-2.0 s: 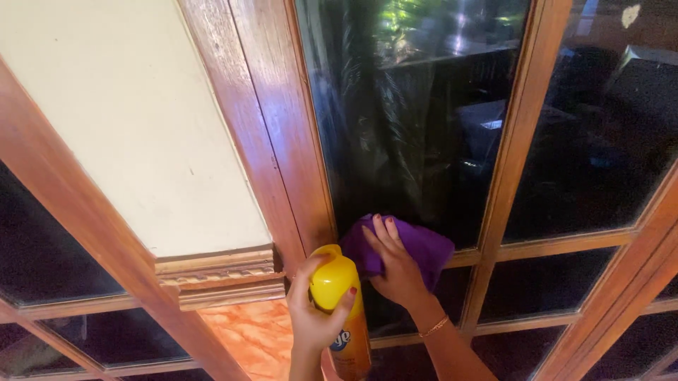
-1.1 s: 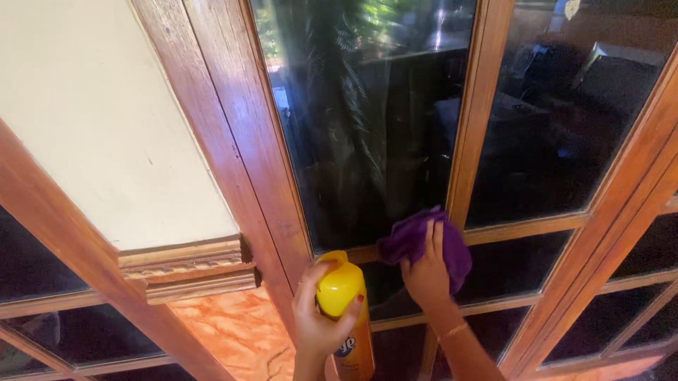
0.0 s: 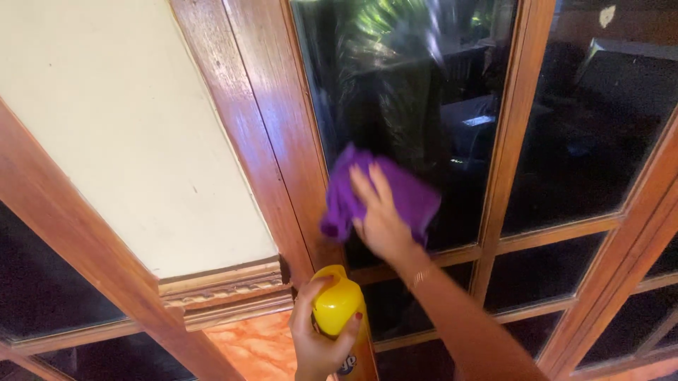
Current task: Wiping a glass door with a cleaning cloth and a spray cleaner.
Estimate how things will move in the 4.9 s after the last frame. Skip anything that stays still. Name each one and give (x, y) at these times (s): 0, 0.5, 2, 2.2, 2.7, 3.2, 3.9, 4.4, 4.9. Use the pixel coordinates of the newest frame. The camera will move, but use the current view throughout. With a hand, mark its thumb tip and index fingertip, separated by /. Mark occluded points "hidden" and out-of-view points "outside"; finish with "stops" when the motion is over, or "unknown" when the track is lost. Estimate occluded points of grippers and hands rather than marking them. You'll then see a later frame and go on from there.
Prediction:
purple cleaning cloth: (379, 198) (384, 209) (359, 80) (349, 31) (375, 258) (363, 117) (388, 231) (413, 118) (436, 48)
yellow spray can: (344, 330) (334, 342) (321, 350) (322, 352) (328, 354) (326, 333) (332, 332) (329, 333) (334, 331)
left hand: (353, 310)/(329, 280) (343, 314)/(313, 285) (333, 327)/(305, 300) (335, 327)/(307, 300) (341, 330)/(314, 299) (338, 305)/(308, 279) (345, 305)/(316, 279) (342, 308)/(313, 280) (348, 306)/(321, 278)
right hand: (358, 218)/(354, 174) (361, 225)/(352, 188) (321, 109)/(320, 39) (310, 66)/(304, 8) (351, 270)/(344, 242) (325, 146)/(326, 75) (363, 248)/(362, 211) (377, 146)/(389, 74) (397, 77)/outside

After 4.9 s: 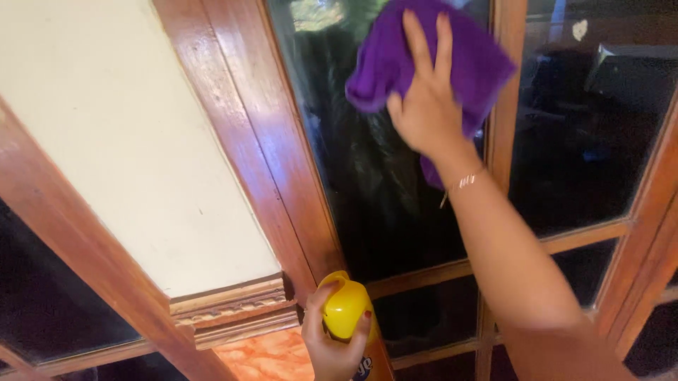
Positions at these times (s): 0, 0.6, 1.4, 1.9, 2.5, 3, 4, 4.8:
purple cleaning cloth: (430, 66) (447, 218) (468, 60) (460, 219) (386, 222) (469, 219) (366, 121) outside
yellow spray can: (353, 333) (378, 340) (370, 333) (372, 346) (363, 345) (370, 345) (346, 342) (364, 314)
left hand: (365, 310)/(338, 284) (386, 316)/(360, 290) (379, 311)/(353, 286) (385, 323)/(357, 297) (374, 321)/(346, 295) (380, 323)/(353, 298) (356, 322)/(327, 297) (381, 311)/(349, 293)
right hand: (397, 93)/(414, 21) (417, 230)/(416, 203) (437, 91)/(453, 16) (434, 226)/(439, 199) (363, 232)/(360, 208) (443, 227)/(451, 198) (331, 158)/(325, 92) (444, 7)/outside

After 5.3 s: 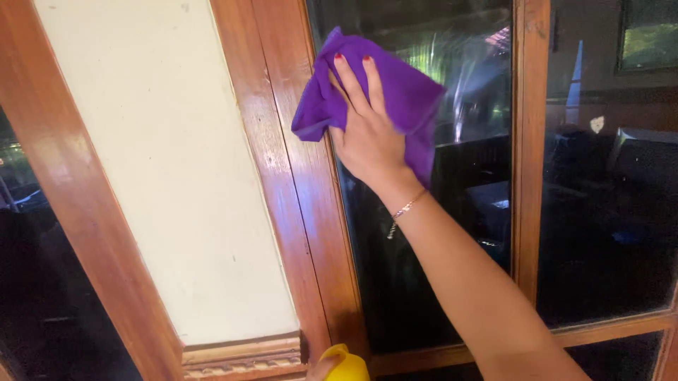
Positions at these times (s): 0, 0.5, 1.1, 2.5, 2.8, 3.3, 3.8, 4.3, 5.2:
purple cleaning cloth: (369, 97) (464, 87) (599, 178) (600, 287) (598, 289) (635, 210) (675, 104) (641, 164) (606, 230)
yellow spray can: (369, 376) (376, 371) (531, 328) (582, 213) (592, 209) (609, 168) (609, 151) (613, 160) (596, 286)
right hand: (343, 120)/(346, 55) (433, 114)/(442, 62) (572, 200)/(576, 167) (584, 299)/(584, 273) (583, 300)/(581, 275) (598, 223)/(631, 174) (626, 120)/outside (610, 177)/(642, 131) (564, 238)/(580, 207)

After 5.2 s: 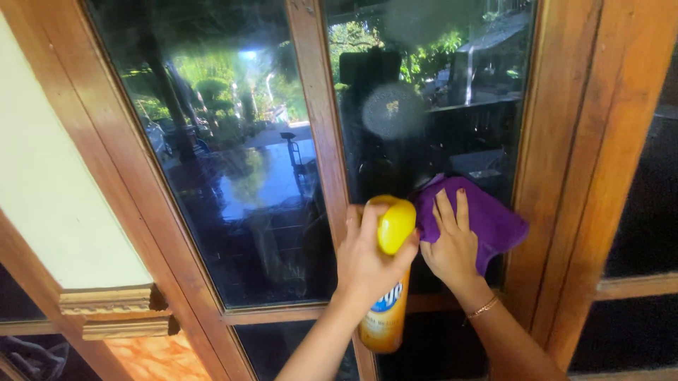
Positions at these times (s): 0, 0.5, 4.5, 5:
purple cleaning cloth: (466, 217) (510, 46) (446, 239) (449, 166)
yellow spray can: (388, 275) (376, 314) hidden hidden
left hand: (415, 234)/(386, 210) (399, 281)/(369, 253) unknown
right hand: (428, 223)/(445, 191) (471, 59)/outside (424, 257)/(433, 209) (419, 185)/(426, 145)

